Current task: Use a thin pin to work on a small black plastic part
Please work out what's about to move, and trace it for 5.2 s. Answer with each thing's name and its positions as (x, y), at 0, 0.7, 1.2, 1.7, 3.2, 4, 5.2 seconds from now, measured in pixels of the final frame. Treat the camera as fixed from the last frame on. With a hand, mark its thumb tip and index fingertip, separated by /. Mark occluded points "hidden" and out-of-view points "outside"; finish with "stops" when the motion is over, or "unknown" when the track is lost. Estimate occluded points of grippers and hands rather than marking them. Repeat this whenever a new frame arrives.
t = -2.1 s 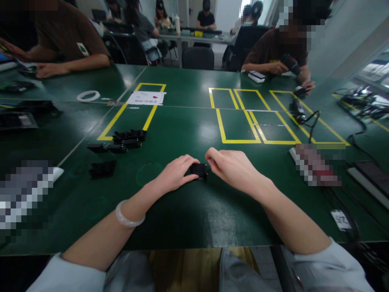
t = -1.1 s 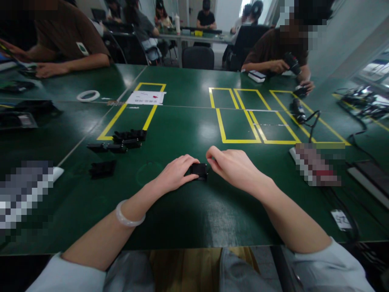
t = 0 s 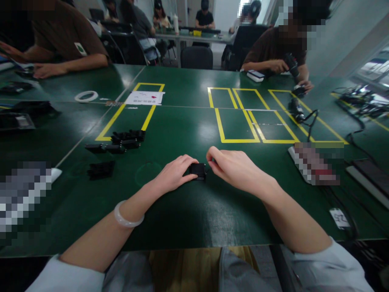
small black plastic part: (198, 170) (197, 170) (197, 171) (197, 171) (197, 171) (197, 171) (207, 169)
thin metal pin: (207, 163) (206, 164) (206, 164) (206, 164) (207, 164) (206, 164) (218, 161)
left hand: (197, 175)/(198, 166) (197, 175)/(199, 166) (197, 175)/(199, 165) (197, 175)/(199, 165) (197, 175)/(198, 165) (197, 175)/(199, 166) (206, 173)/(207, 163)
right hand: (211, 162)/(210, 162) (208, 161)/(212, 161) (208, 161)/(212, 161) (209, 161)/(212, 161) (210, 161)/(211, 161) (208, 161)/(212, 159) (219, 158)/(221, 158)

